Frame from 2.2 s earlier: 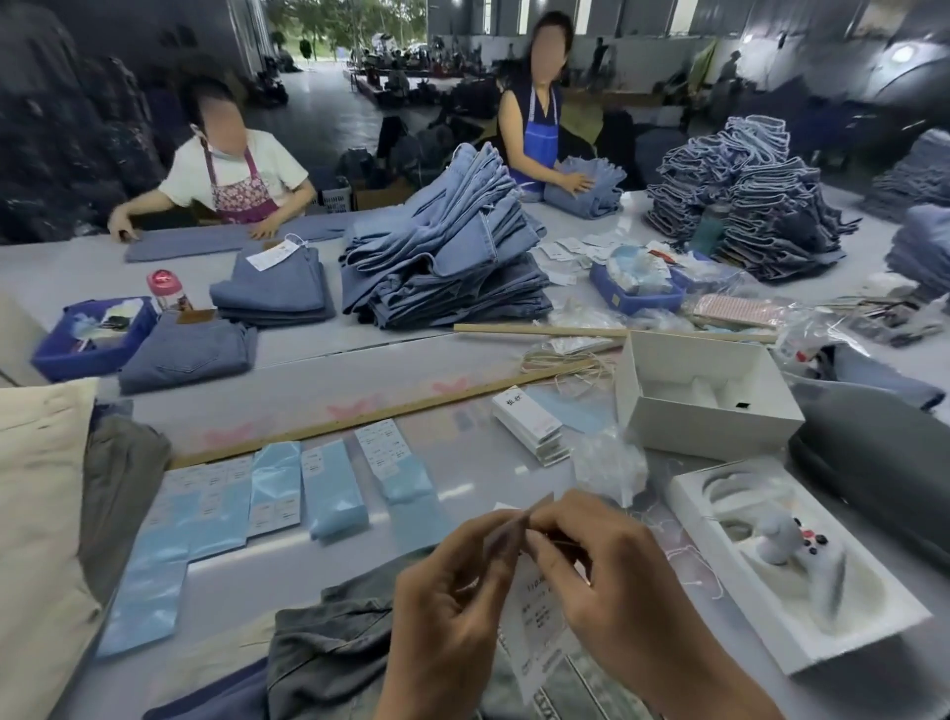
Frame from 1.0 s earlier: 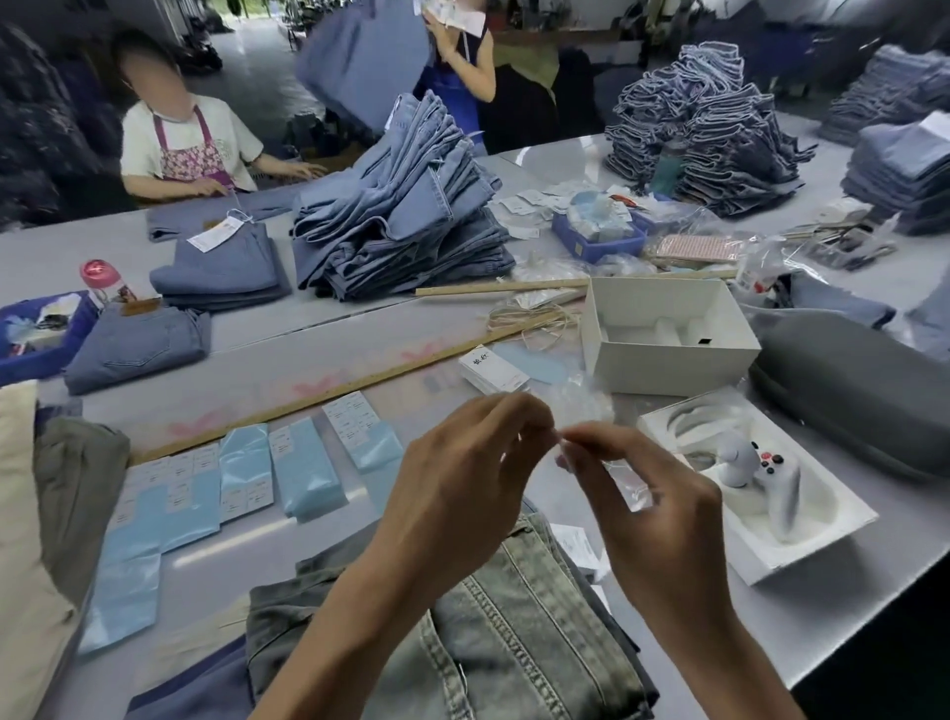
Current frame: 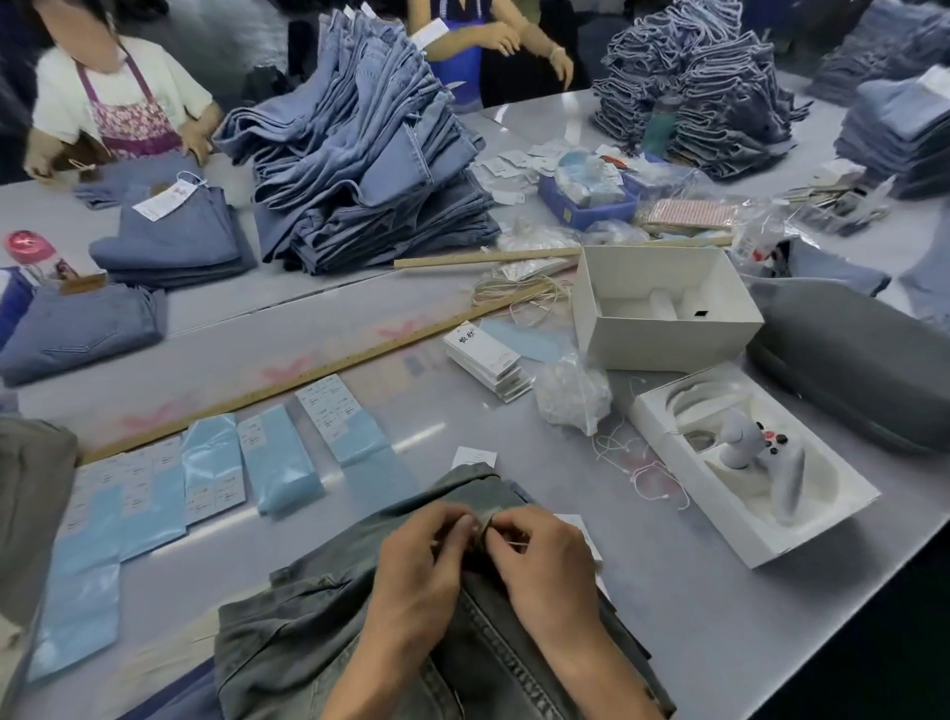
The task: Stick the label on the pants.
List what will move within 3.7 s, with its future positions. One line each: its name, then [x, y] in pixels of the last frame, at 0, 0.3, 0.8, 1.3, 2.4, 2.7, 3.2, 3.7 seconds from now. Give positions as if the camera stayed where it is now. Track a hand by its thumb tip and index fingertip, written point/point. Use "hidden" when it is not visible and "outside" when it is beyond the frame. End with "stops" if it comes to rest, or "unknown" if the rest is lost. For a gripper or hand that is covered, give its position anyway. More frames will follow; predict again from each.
white paper hang tag: [582, 540] [565, 525] [545, 522] [520, 511] [504, 539] [510, 532] [529, 515] [549, 515]
thin white tag string: [502, 540] [504, 541] [446, 510] [455, 517] [491, 522] [487, 532] [485, 534] [484, 542]
left hand: [465, 522]/[479, 520] [476, 531]/[490, 530] [395, 501]/[393, 505] [430, 496]/[440, 497] [479, 532]/[489, 520] [484, 540]/[476, 502] [484, 542]/[471, 504] [492, 553]/[486, 526]
right hand: [484, 527]/[482, 527] [488, 535]/[486, 537] [538, 568]/[540, 496] [496, 537]/[494, 535] [498, 527]/[498, 505] [496, 528]/[494, 512] [492, 532]/[482, 522] [482, 543]/[475, 539]

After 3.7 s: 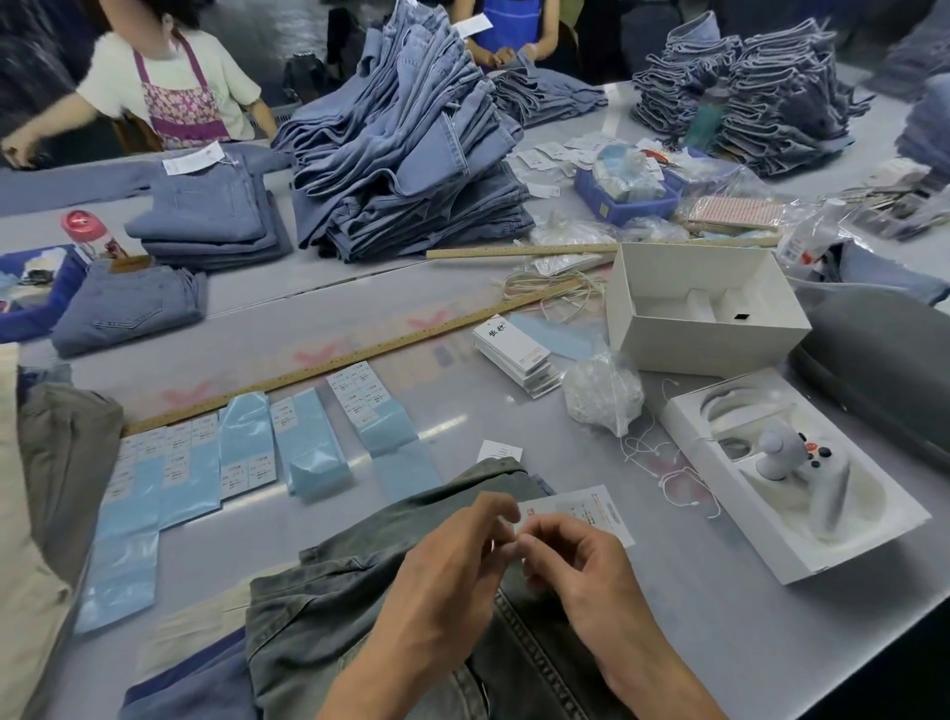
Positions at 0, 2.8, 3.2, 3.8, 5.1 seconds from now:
cream folded pants: [27, 579] hidden [292, 712] [369, 680] [354, 665]

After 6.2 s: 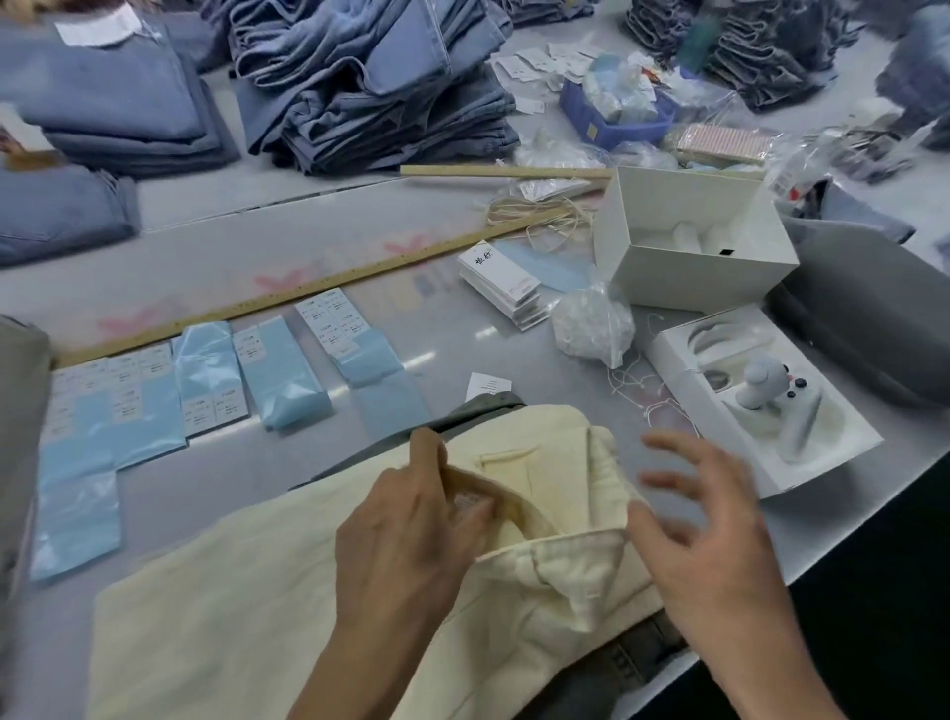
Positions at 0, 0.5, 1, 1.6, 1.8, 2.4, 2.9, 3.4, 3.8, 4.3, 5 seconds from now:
cream folded pants: [327, 601] [338, 610] [335, 616] [338, 609] [152, 517] stops
left hand: [502, 489]/[445, 469] [484, 525]/[476, 499] [450, 510]/[435, 499] [453, 523]/[447, 511] [413, 508]/[414, 466] [511, 655]/[546, 711] [317, 409]/[316, 383] [297, 410]/[289, 389] [264, 411]/[258, 390] [219, 422]/[215, 417] [205, 412]/[203, 388]
right hand: [626, 501]/[626, 449] [506, 472]/[477, 457] [495, 471]/[470, 456] [496, 472]/[474, 442] [578, 425]/[557, 422] unknown

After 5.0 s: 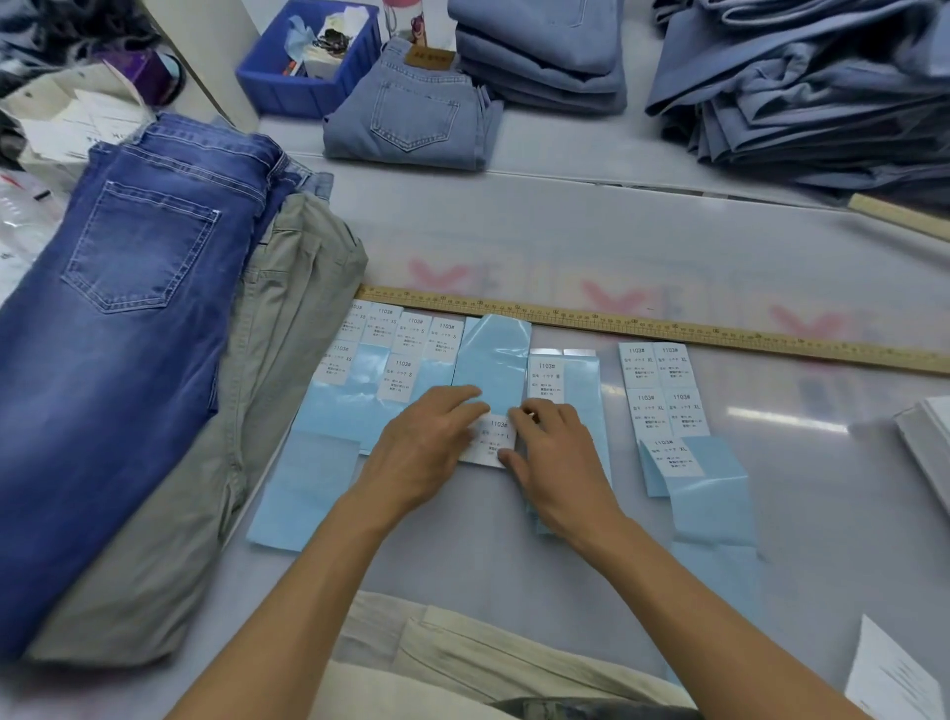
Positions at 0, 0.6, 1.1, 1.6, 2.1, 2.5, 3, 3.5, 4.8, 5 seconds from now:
small white size sticker: [500, 439] [500, 439] [500, 439] [495, 440] [516, 454] outside outside outside outside outside
left hand: [468, 437]/[479, 405] [468, 454]/[470, 404] [466, 456]/[469, 402] [467, 452]/[470, 400] [477, 453]/[481, 386] [495, 467]/[522, 394] outside outside outside outside
right hand: [500, 447]/[511, 410] [514, 421]/[512, 416] [524, 436]/[520, 436] [522, 442]/[518, 424] [532, 451]/[532, 448] outside outside outside outside outside

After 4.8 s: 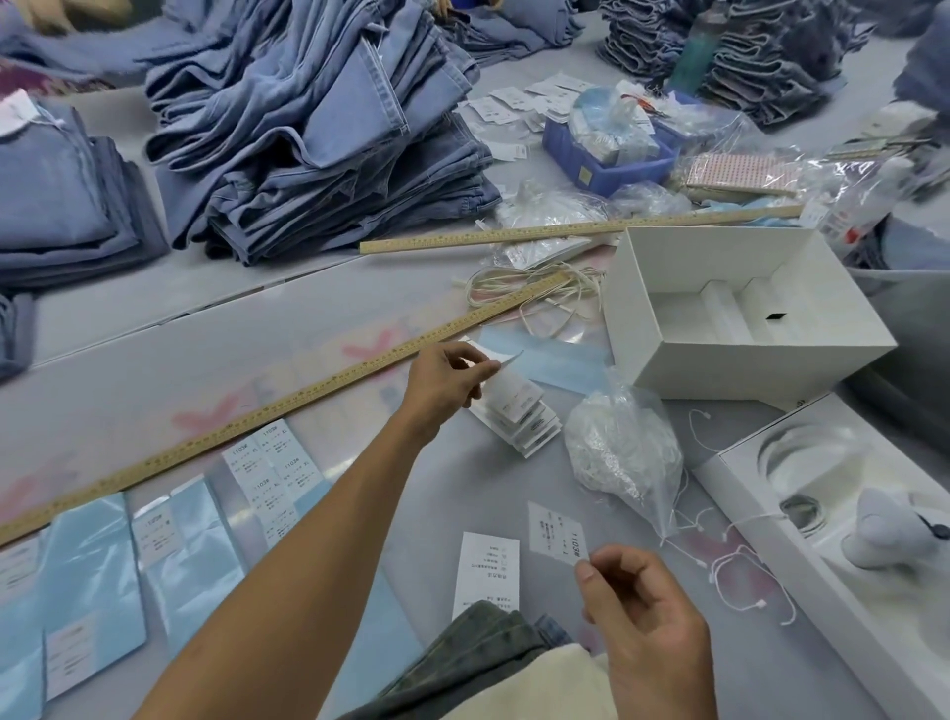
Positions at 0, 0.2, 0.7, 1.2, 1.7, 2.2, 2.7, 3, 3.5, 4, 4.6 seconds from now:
small white size sticker: [557, 533] [553, 540] outside outside outside outside outside outside outside hidden outside
white paper hang tag: [497, 371] [470, 335] [420, 611] outside outside outside outside outside outside outside outside
left hand: [494, 365]/[489, 373] [463, 344]/[466, 347] outside/[333, 718] outside outside outside outside outside outside outside outside
right hand: [576, 571]/[585, 573] [580, 571]/[590, 572] outside outside outside outside outside outside unknown

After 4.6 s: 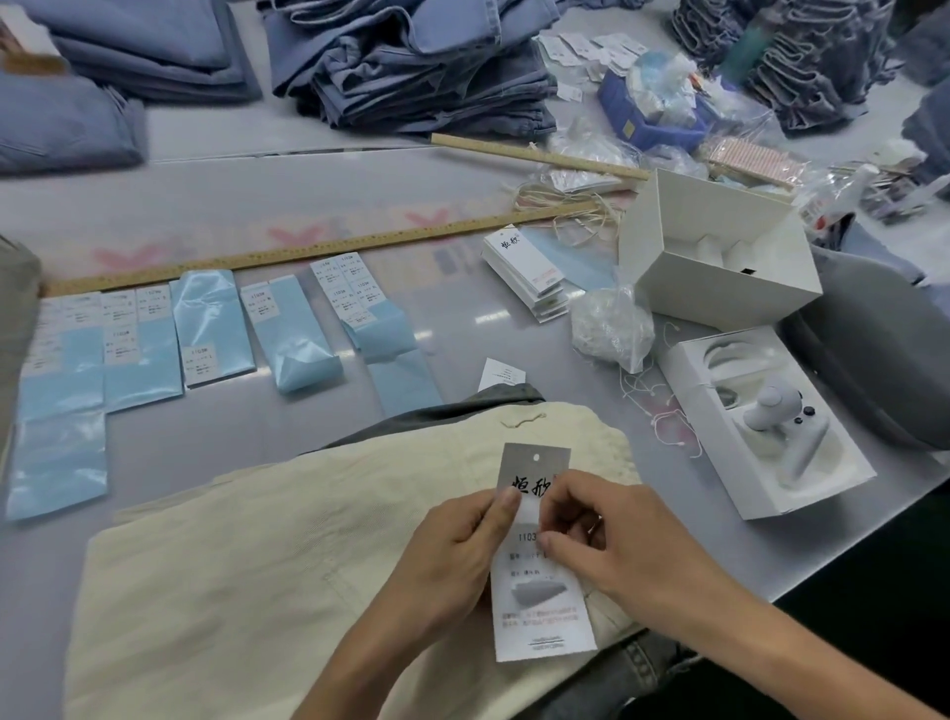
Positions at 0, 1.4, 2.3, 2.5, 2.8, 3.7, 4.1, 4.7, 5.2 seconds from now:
small white size sticker: [534, 564] [513, 479] [549, 483] [544, 489] [550, 490] [591, 521] hidden hidden hidden
white paper hang tag: [537, 552] [514, 465] [549, 478] [545, 485] [551, 489] [589, 509] [562, 483] [720, 586] [877, 687]
thin white tag string: hidden hidden [680, 426] [678, 428] [677, 427] [571, 410] [553, 412] [685, 390] [654, 445]
left hand: [519, 485]/[523, 534] [520, 542]/[512, 473] [551, 406]/[544, 409] [543, 410]/[541, 415] [540, 409]/[545, 417] [535, 419]/[590, 400] [511, 443]/[562, 413] [562, 361]/[559, 362] [543, 405]/[538, 394]
right hand: [539, 543]/[544, 530] [523, 503]/[512, 473] [711, 475]/[707, 473] [710, 482]/[711, 479] [683, 439]/[683, 442] [582, 408]/[580, 413] [567, 417]/[567, 422] [675, 396]/[681, 344] [628, 441]/[631, 440]

